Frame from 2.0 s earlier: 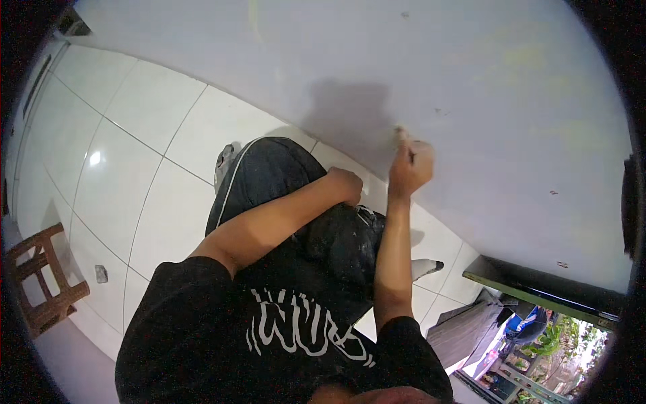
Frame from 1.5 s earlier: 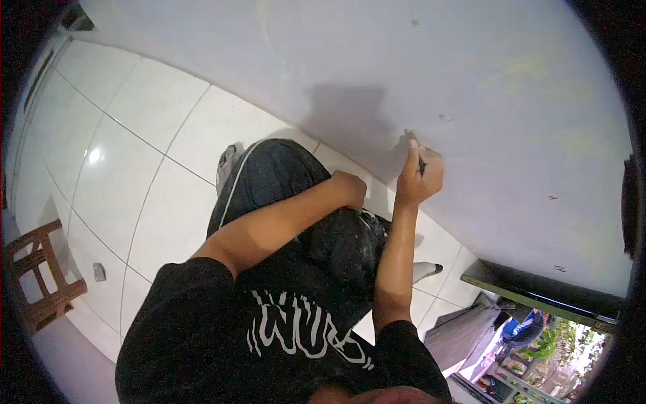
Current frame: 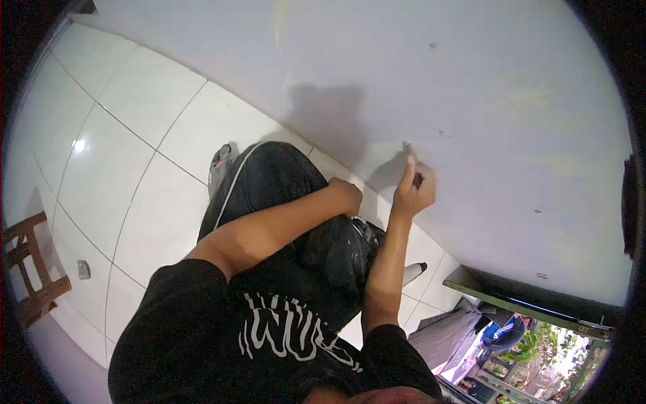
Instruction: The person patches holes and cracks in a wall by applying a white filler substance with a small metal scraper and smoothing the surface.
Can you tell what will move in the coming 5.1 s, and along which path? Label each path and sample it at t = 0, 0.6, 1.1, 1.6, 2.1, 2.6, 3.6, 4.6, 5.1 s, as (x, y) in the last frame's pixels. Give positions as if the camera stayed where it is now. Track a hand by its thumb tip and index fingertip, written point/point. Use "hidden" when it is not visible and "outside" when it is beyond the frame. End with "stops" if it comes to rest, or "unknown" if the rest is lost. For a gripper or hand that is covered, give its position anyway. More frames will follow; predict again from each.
small flat scraper: (411, 153) (419, 160) (397, 167) (414, 164) (408, 164) (388, 164) (360, 157) (395, 135) (374, 140)
left hand: (349, 209)/(345, 202) (347, 210)/(348, 202) (348, 208)/(349, 195) (347, 208)/(348, 194) (350, 210)/(348, 199) (347, 207)/(347, 198) (359, 165)/(351, 157) (394, 139)/(385, 148) (377, 138)/(358, 156)
right hand: (405, 160)/(406, 167) (413, 164)/(418, 172) (397, 168)/(403, 173) (413, 164)/(414, 172) (409, 167)/(409, 173) (389, 163)/(393, 171) (363, 159)/(361, 162) (346, 178)/(348, 173) (341, 184)/(345, 179)

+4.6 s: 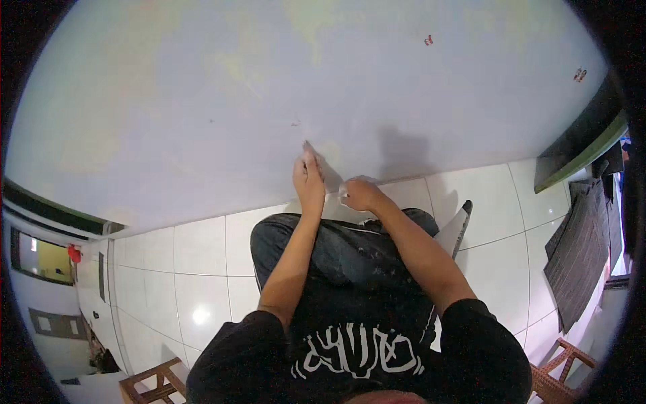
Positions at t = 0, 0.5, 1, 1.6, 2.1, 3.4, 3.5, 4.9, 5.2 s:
small flat scraper: (309, 150) (311, 165) (314, 163) (303, 160) (303, 157) (314, 158) (311, 159) (316, 167) (319, 167)
left hand: (308, 155)/(317, 163) (309, 162)/(315, 184) (313, 162)/(321, 186) (300, 158)/(311, 180) (306, 162)/(314, 182) (320, 162)/(314, 184) (315, 162)/(310, 183) (318, 165)/(309, 183) (321, 165)/(313, 182)

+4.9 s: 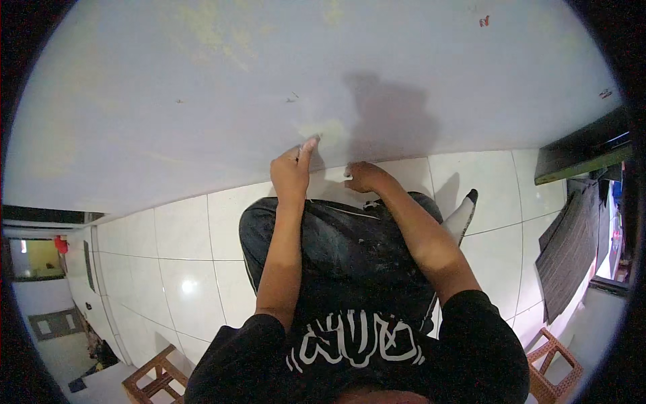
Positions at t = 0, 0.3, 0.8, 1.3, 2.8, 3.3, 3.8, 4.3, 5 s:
small flat scraper: (312, 142) (316, 143) (318, 137) (311, 136) (306, 132) (315, 131) (320, 133) (321, 126) (322, 124)
left hand: (315, 142)/(303, 161) (319, 141)/(308, 160) (321, 138)/(309, 153) (311, 135)/(299, 154) (310, 128)/(296, 156) (318, 126)/(304, 154) (323, 129)/(310, 155) stops

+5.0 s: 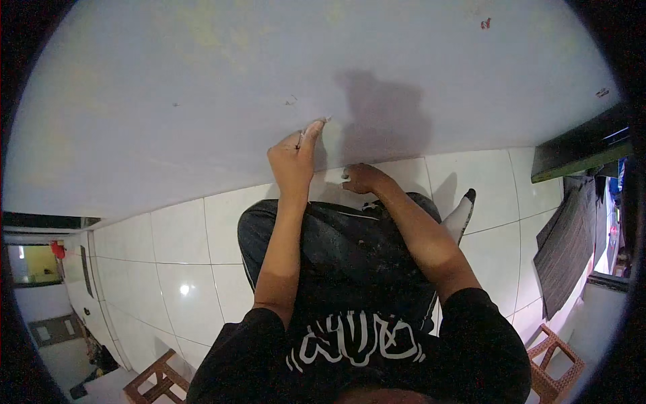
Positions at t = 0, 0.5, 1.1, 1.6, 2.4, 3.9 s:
small flat scraper: (316, 127) (319, 147) (329, 144) (329, 145) (337, 154) (327, 160)
left hand: (319, 128)/(305, 155) (319, 143)/(304, 169) (323, 149)/(335, 162) (321, 156)/(316, 146) (329, 159)/(334, 157) (328, 166)/(322, 153)
right hand: (342, 189)/(347, 179) (342, 188)/(347, 177) (336, 150)/(338, 150) (339, 156)/(342, 156) (340, 153)/(339, 143) (337, 161)/(343, 167)

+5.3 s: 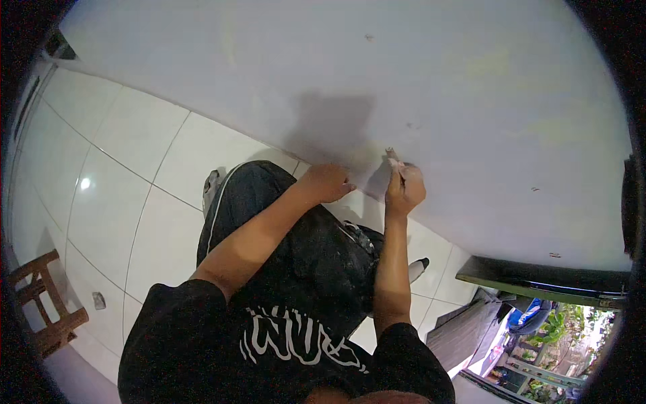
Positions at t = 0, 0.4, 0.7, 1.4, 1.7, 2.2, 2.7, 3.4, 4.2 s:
small flat scraper: (394, 158) (389, 162) (390, 159) (388, 154) (385, 153) (388, 147) (388, 144) (377, 149) (375, 148)
left hand: (354, 188)/(343, 180) (350, 197)/(338, 188) (346, 206)/(334, 194) (348, 210)/(337, 199) (350, 211)/(339, 200) stops
right hand: (392, 161)/(394, 165) (393, 161)/(392, 168) (395, 159)/(397, 166) (386, 155)/(388, 158) (382, 155)/(385, 161) (386, 150)/(389, 157) (385, 148)/(388, 155) (378, 146)/(383, 153) (376, 148)/(382, 154)

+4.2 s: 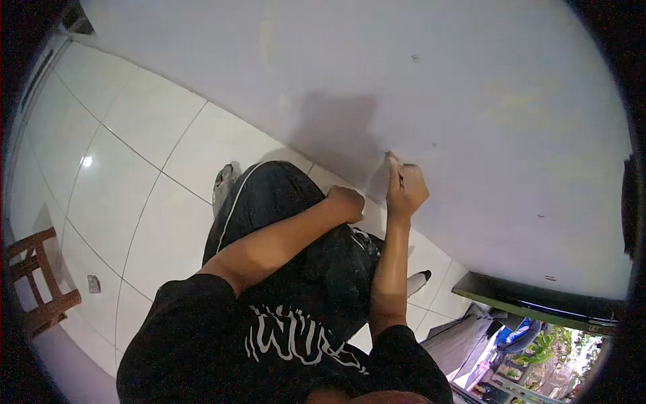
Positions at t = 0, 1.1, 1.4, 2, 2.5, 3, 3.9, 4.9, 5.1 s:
small flat scraper: (393, 160) (390, 160) (386, 162) (393, 162) (383, 166) (376, 165) (390, 162) (376, 165) (379, 164)
right hand: (394, 160)/(398, 166) (393, 159)/(397, 165) (387, 162)/(390, 167) (391, 164)/(392, 166) (386, 163)/(389, 170) stops

